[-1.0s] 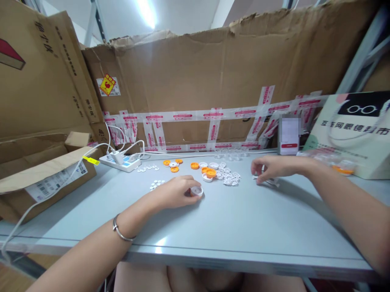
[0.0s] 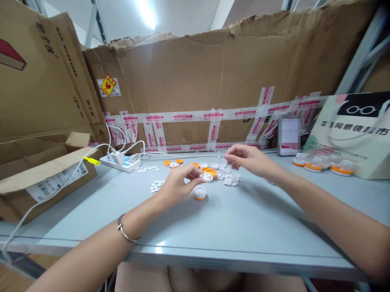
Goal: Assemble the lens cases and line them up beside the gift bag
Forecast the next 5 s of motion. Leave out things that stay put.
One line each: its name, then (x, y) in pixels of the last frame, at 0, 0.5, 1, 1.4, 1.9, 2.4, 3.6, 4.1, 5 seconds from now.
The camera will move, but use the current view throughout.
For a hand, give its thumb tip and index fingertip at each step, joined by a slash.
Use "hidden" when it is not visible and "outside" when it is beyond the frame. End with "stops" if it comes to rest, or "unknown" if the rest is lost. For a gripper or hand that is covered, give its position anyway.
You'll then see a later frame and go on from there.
white perforated basket cover: hidden hidden (237, 176) (227, 164) (211, 169) (206, 172) (205, 173) (208, 172) (204, 171)
left hand: (205, 181)/(203, 181) (203, 180)/(201, 176) (203, 181)/(202, 176) (203, 181)/(201, 178) (207, 181)/(204, 174) (207, 177)/(203, 171) (205, 175)/(200, 175) (202, 174)/(200, 175) (200, 173)/(197, 175)
right hand: (224, 160)/(229, 161) (235, 178)/(236, 176) (237, 179)/(238, 178) (227, 165)/(227, 164) (213, 171)/(211, 159) (210, 176)/(207, 171) (213, 181)/(203, 181) (214, 164)/(209, 166) (228, 169)/(229, 170)

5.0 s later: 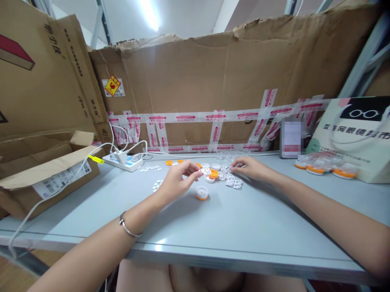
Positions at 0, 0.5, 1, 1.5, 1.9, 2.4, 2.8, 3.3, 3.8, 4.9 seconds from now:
orange and white lens case lid: (202, 193) (202, 193) (202, 193) (202, 193) (202, 193) (202, 194) (202, 192) (202, 193) (202, 193) (201, 175)
white lens holder stem: (205, 171) (207, 173) (206, 173) (206, 174) (207, 176) (210, 175) (202, 187) (202, 189) (202, 190) (201, 169)
white perforated basket cover: (231, 170) (221, 164) (209, 169) (208, 174) (209, 176) hidden hidden hidden hidden hidden
left hand: (202, 172)/(200, 174) (204, 174)/(201, 175) (204, 175)/(204, 176) (205, 176)/(202, 179) (206, 174)/(202, 177) (206, 196)/(202, 182) (208, 202)/(199, 193) (207, 202)/(201, 193) (209, 202)/(201, 194) (206, 179)/(199, 170)
right hand: (229, 170)/(231, 171) (219, 167)/(216, 161) (213, 174)/(208, 168) (211, 178)/(204, 173) (214, 181)/(204, 177) (212, 178)/(207, 176) (207, 184)/(197, 187) (205, 186)/(201, 190) (204, 188)/(202, 192) (246, 154)/(246, 149)

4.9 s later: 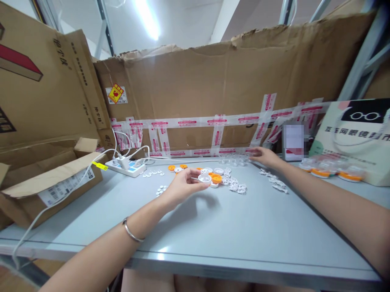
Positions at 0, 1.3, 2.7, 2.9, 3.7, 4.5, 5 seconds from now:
orange and white lens case lid: (205, 180) (210, 180) (207, 180) (206, 181) hidden (305, 172) (310, 174)
clear plastic lens case cup: (248, 156) (212, 170) (213, 175) (210, 176) hidden (305, 165) (307, 166)
left hand: (210, 185)/(203, 175) (212, 181)/(209, 175) (216, 186)/(205, 182) (216, 188)/(201, 182) (211, 182)/(203, 184) (162, 156)/(163, 159) (162, 174)/(167, 174)
right hand: (249, 158)/(249, 152) (215, 173)/(209, 164) (211, 176)/(216, 175) (211, 176)/(215, 175) unknown

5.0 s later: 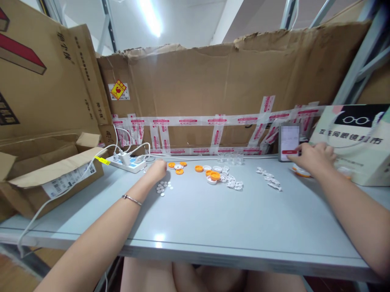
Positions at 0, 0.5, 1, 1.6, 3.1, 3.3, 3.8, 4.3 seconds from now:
round white gear housing: (179, 167) (179, 167) (179, 167) (180, 167) (214, 195) (214, 195) (210, 194) (205, 193)
white central gear: hidden (211, 188) (213, 195) (213, 195) hidden hidden hidden hidden
small white gear: hidden hidden hidden hidden hidden hidden (152, 182) (185, 178)
left hand: (162, 170)/(166, 171) (211, 192)/(215, 189) (182, 166)/(185, 166) (175, 168)/(177, 170) (148, 183)/(152, 184) (151, 183)/(153, 184) (150, 183)/(152, 186) (181, 178)/(183, 181)
right hand: (288, 156)/(297, 152) (255, 149)/(257, 148) (245, 152)/(245, 152) (243, 153)/(242, 154) (225, 173)/(228, 175) (220, 204)/(217, 192) (212, 202)/(211, 194) (207, 199)/(206, 193)

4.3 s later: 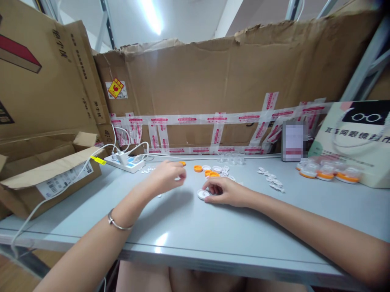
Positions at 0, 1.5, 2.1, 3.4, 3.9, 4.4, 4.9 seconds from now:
small white gear: (182, 178) (200, 189) (201, 190) hidden hidden hidden hidden
left hand: (178, 179)/(181, 181) (199, 191)/(203, 193) (197, 191)/(203, 194) (191, 179)/(195, 180) (170, 173)/(173, 174) (165, 184)/(170, 184) (166, 184)/(168, 184)

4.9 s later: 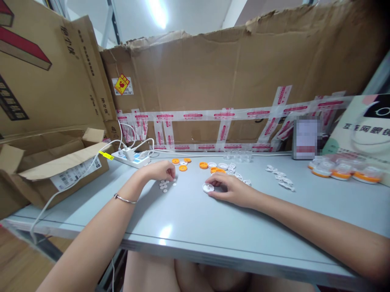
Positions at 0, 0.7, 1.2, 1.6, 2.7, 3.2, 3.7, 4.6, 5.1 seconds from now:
round white gear housing: (208, 188) (208, 188) (208, 188) (208, 189) (208, 189) (209, 189) (209, 189) (213, 177) (227, 156)
small white gear: (175, 180) (207, 184) (207, 185) hidden hidden hidden hidden hidden hidden
small white gear: hidden hidden hidden (175, 184) (212, 179) (211, 187) (211, 186) hidden hidden
left hand: (171, 180)/(173, 180) (203, 184)/(205, 188) (201, 182)/(205, 184) (175, 184)/(175, 180) (211, 190)/(207, 178) (211, 193)/(208, 188) (211, 192)/(209, 187) (211, 177)/(211, 179) (212, 177)/(213, 170)
right hand: (210, 193)/(206, 187) (209, 192)/(204, 183) (208, 192)/(206, 184) (209, 195)/(205, 181) (214, 181)/(209, 183) (214, 187)/(212, 193) (218, 188)/(212, 195) (212, 183)/(207, 173) (227, 160)/(224, 151)

